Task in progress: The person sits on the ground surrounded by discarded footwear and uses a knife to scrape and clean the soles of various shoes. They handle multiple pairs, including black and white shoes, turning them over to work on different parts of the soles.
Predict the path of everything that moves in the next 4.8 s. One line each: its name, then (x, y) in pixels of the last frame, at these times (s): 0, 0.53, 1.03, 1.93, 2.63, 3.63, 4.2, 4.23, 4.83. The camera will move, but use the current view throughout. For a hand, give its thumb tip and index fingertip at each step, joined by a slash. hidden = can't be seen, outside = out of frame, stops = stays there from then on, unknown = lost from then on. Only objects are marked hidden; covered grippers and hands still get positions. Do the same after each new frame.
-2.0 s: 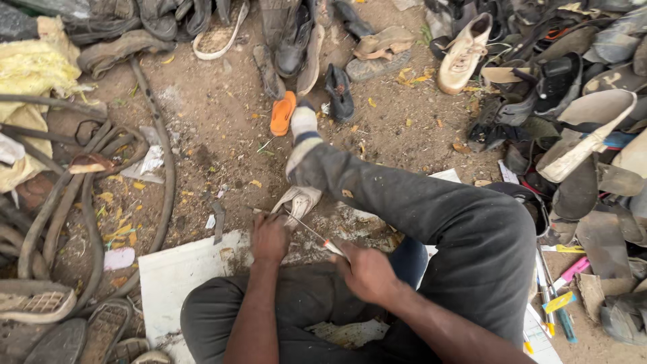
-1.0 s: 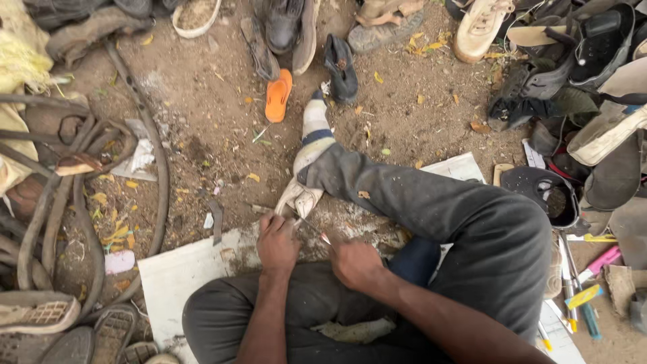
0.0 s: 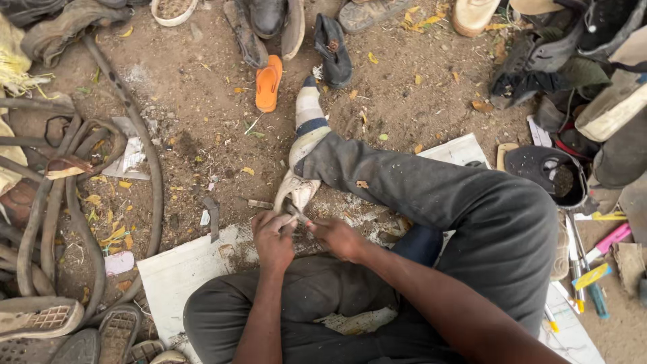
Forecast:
knife with red-marked handle: (304, 220) (314, 245) (346, 246) (343, 240) (338, 212) (323, 252) (329, 217) (325, 216) (340, 269)
white canvas shoe (upper): (295, 196) (307, 196) (332, 201) (341, 199) (298, 212) (291, 209) (308, 196) (306, 197) (311, 206)
left hand: (292, 224)/(290, 219) (306, 230)/(311, 221) (345, 219)/(346, 218) (355, 216)/(357, 213) (328, 201)/(325, 201) (286, 199)/(284, 192) (323, 205)/(311, 198) (321, 203)/(311, 196) (313, 202)/(313, 197)
right hand: (319, 235)/(323, 245) (320, 251)/(315, 255) (344, 257)/(339, 267) (340, 240)/(336, 244) (341, 219)/(346, 218) (327, 260)/(333, 255) (329, 227)/(336, 228) (327, 227)/(336, 229) (337, 273)/(344, 267)

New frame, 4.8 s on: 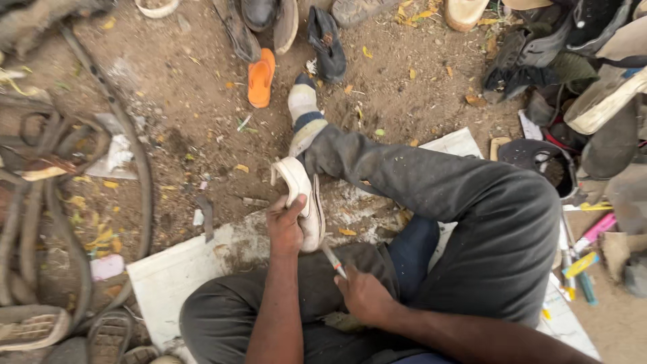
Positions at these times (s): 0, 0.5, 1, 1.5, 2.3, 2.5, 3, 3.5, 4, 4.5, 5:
knife with red-marked handle: (335, 262) (331, 278) (373, 240) (359, 252) (352, 234) (309, 200) (309, 210) (321, 231) (360, 227) (349, 240) (362, 227)
white canvas shoe (upper): (302, 200) (312, 189) (310, 204) (304, 205) (295, 222) (289, 220) (292, 230) (296, 240) (253, 237) (238, 223) outside
white rubber shoe sole: hidden hidden (335, 199) (331, 198) (319, 204) (319, 204) (319, 204) (319, 204) (319, 204) (319, 204) (325, 193)
left hand: (304, 195)/(304, 191) (292, 194)/(295, 184) (320, 209)/(314, 200) (310, 211)/(302, 200) (293, 227)/(282, 214) (290, 228)/(280, 219) (291, 241)/(283, 227) (299, 253)/(285, 239) (276, 246)/(245, 242) (254, 223)/(226, 221) (305, 164)/(296, 160)
right hand: (332, 267)/(338, 260) (336, 298)/(343, 297) (382, 260)/(387, 251) (358, 268)/(366, 266) (349, 247)/(352, 226) (318, 211)/(314, 204) (318, 227)/(315, 226) (338, 244)/(327, 233) (367, 239)/(366, 232) (360, 252)/(350, 232) (371, 240)/(366, 227)

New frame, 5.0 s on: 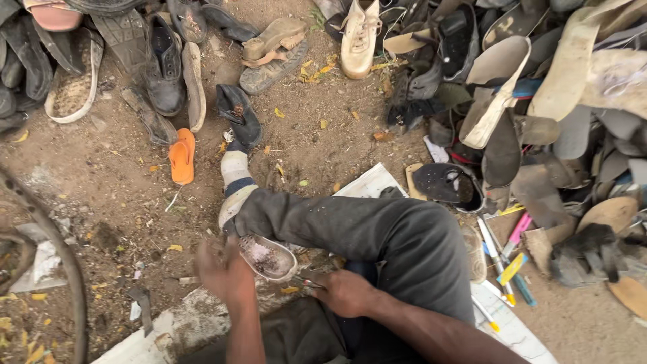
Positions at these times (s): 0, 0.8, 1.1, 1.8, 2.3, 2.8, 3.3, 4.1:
knife with red-marked handle: (306, 282) (304, 268) (298, 273) (185, 105) (213, 170) (258, 249) (265, 276) (290, 276)
white rubber shoe sole: (265, 257) outside hidden hidden hidden hidden hidden hidden
gray-brown sneaker with white swoosh: (194, 86) (194, 86) (194, 86) (194, 86) (196, 190) (236, 267) (231, 254) (231, 260)
black leather shoe: (164, 69) (164, 69) (164, 69) (164, 69) (125, 127) (84, 215) stops
left hand: (236, 235)/(230, 231) outside (163, 339)/(152, 337) (212, 245)/(207, 245) (155, 257)/(156, 255) (208, 282)/(207, 258) (237, 269)/(213, 268) (239, 294)/(231, 283)
right hand: (316, 293)/(311, 280) (328, 278)/(323, 273) (312, 274)/(313, 270) (193, 131)/(207, 132) (214, 207)/(222, 204) (275, 267)/(284, 262) (286, 308)/(295, 315) (293, 285)/(294, 271)

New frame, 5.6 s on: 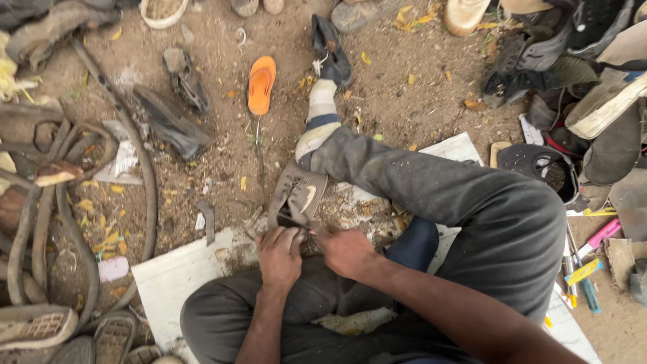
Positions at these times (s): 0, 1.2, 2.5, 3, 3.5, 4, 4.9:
knife with red-marked handle: (303, 227) (324, 239) (344, 274) (336, 268) (350, 264) (345, 247) (330, 204)
gray-brown sneaker with white swoosh: (297, 199) (304, 197) (326, 205) (319, 205) (343, 202) (341, 199) (287, 215)
left hand: (301, 237)/(298, 230) (310, 238)/(309, 232) (319, 234)/(321, 225) (320, 249)/(322, 237) (352, 218)/(352, 211) (340, 211)/(343, 207) (310, 194)/(307, 190)
right hand: (324, 246)/(316, 226) (333, 265)/(335, 256) (341, 283)/(343, 268) (342, 290)/(339, 291) (343, 276)/(346, 267) (341, 271)/(343, 273) (325, 212)/(332, 208)

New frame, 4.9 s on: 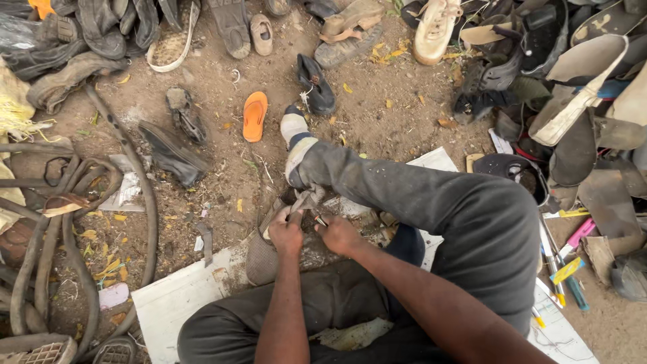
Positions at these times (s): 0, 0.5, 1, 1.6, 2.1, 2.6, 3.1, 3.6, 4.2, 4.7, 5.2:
knife with red-marked handle: (318, 218) (310, 225) (311, 225) (312, 257) (321, 240) (323, 240) (335, 267) (334, 272) (339, 283) (336, 285) (335, 278)
gray-brown sneaker with white swoosh: (278, 231) (274, 223) (281, 217) (269, 229) (285, 217) (282, 221) (284, 228) (287, 233) (289, 232) (292, 231) (290, 224)
left hand: (299, 209)/(296, 206) (288, 213)/(286, 209) (281, 208)/(281, 206) (251, 217)/(255, 210) (299, 217)/(293, 234) (290, 224)/(294, 232) (283, 224)/(284, 246) (280, 226)/(280, 244) (270, 227)/(278, 224) (274, 225)/(282, 222) (268, 225)/(278, 211)
right hand: (314, 226)/(321, 222) (309, 239)/(313, 233) (314, 237)/(317, 226) (326, 274)/(329, 262) (329, 255)/(333, 247) (327, 256)/(327, 243) (338, 273)/(338, 264) (339, 285)/(344, 285) (339, 299)/(337, 293) (336, 302)/(336, 295) (344, 315)/(346, 303)

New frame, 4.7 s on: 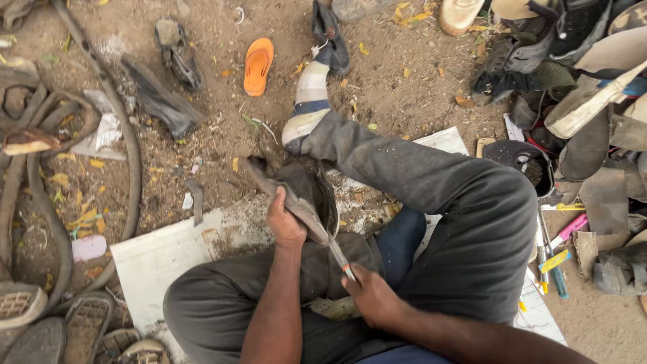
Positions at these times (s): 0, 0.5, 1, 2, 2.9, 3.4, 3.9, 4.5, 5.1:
knife with red-marked handle: (340, 257) (339, 250) (340, 244) (344, 238) (318, 240) (292, 171) (286, 176) (283, 179) (287, 185)
gray-brown sneaker with white swoosh: (296, 198) (295, 190) (300, 189) (303, 188) (290, 198) (293, 214) (292, 217) (291, 223) (288, 225)
left hand: (277, 190)/(285, 187) (272, 189)/(283, 175) (277, 184)/(286, 174) (281, 185)/(292, 175) (275, 179)/(254, 165) (284, 175)/(277, 178) (280, 181)/(270, 182) (278, 191)/(267, 194) (281, 198)/(264, 199)
right hand: (339, 274)/(338, 267) (347, 287)/(348, 276) (339, 260)/(344, 259) (340, 256)/(344, 261) (322, 254)/(325, 234) (304, 185)/(297, 167) (300, 193)/(296, 175) (306, 201)/(301, 185) (312, 204)/(300, 181)

